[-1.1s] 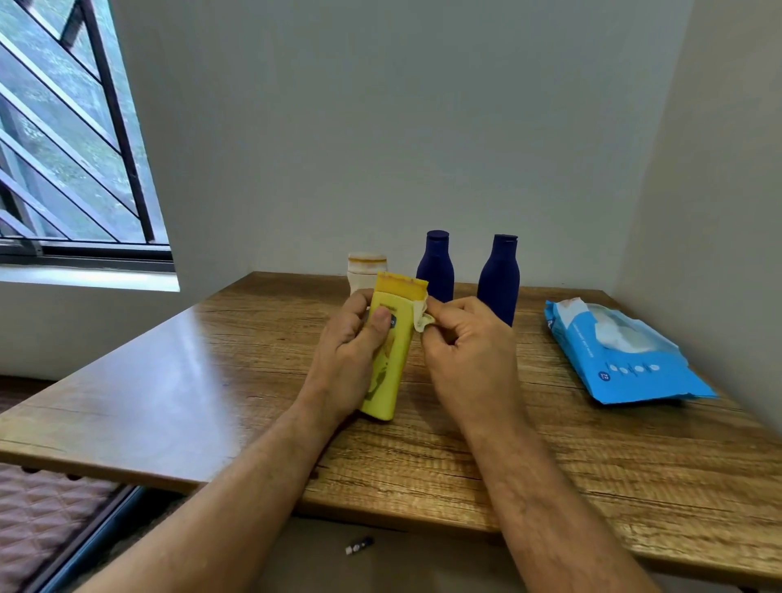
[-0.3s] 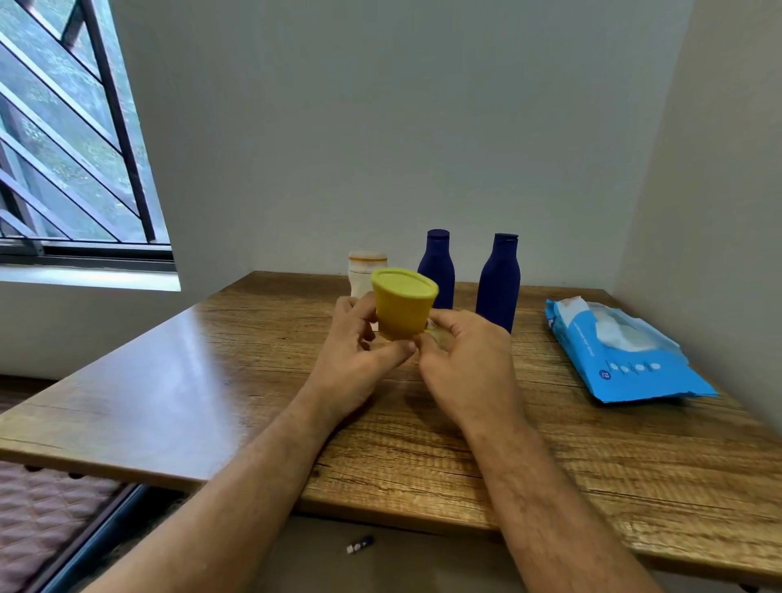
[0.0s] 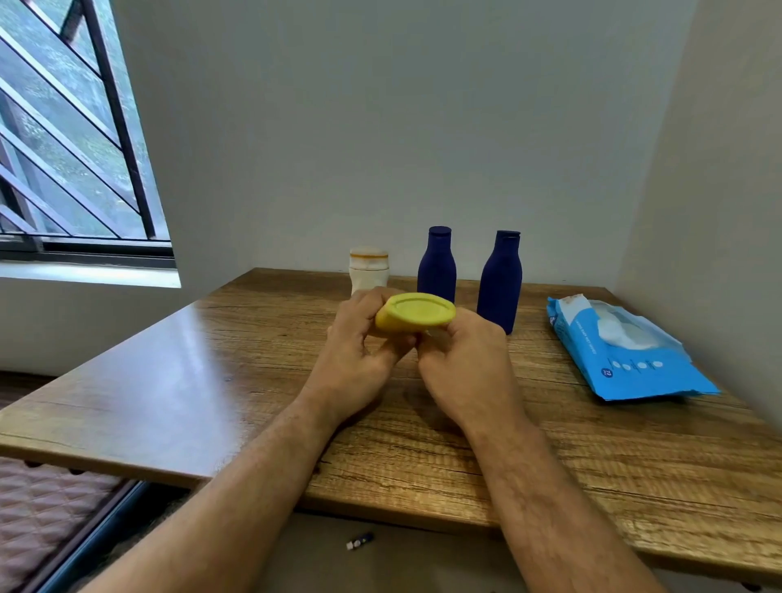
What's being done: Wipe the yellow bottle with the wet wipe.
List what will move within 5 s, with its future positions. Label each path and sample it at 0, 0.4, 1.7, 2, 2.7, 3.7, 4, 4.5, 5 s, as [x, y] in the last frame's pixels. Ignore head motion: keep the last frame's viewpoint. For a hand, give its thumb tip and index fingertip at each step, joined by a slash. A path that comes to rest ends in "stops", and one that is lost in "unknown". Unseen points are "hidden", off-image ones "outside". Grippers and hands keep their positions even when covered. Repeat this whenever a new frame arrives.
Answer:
yellow lotion bottle: [412, 314] [388, 302] [374, 307] [382, 302] [379, 307] [388, 311] [398, 308] [359, 307] [323, 292]
crumpled white wet wipe: [429, 291] [431, 282] [404, 307] [434, 302] [424, 303] [413, 316] [414, 320] [422, 323] [386, 319]
left hand: [420, 332]/[417, 297] [374, 327]/[389, 287] [360, 331]/[372, 299] [371, 325]/[379, 298] [365, 336]/[384, 299] [363, 310]/[395, 287] [395, 322]/[390, 268] [358, 322]/[355, 291] [320, 305]/[320, 285]
right hand: [416, 332]/[410, 310] [444, 295]/[441, 267] [412, 312]/[407, 284] [431, 299]/[428, 273] [430, 304]/[421, 279] [413, 311]/[401, 299] [418, 314]/[405, 298] [423, 318]/[416, 304] [382, 314]/[375, 308]

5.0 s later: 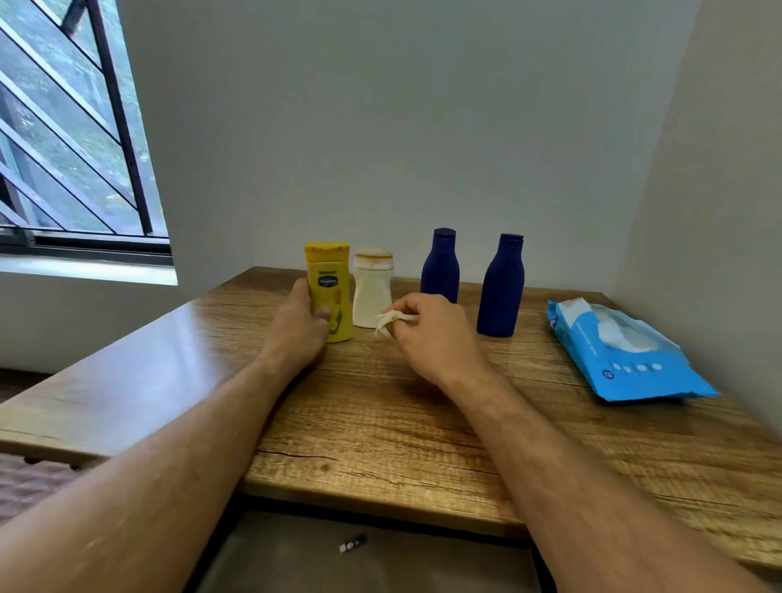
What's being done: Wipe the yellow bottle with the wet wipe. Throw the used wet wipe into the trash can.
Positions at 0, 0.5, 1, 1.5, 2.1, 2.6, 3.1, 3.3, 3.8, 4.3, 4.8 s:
yellow lotion bottle: [330, 292] [318, 282] [316, 280] [316, 279] [318, 278] [318, 278] [318, 278] [318, 278] hidden hidden hidden
crumpled white wet wipe: [391, 320] [374, 325] [377, 326] [378, 324] [381, 326] [371, 329] [11, 418] outside outside outside outside
left hand: [325, 305]/[324, 285] [311, 301]/[310, 278] [311, 294]/[316, 277] [307, 296]/[311, 277] [313, 313]/[284, 273] [243, 354]/[246, 317] outside outside outside outside outside
right hand: [388, 315]/[381, 309] [374, 322]/[368, 319] [376, 322]/[370, 315] [377, 321]/[373, 312] [380, 322]/[375, 314] [367, 328]/[370, 318] [28, 418]/outside outside outside outside outside

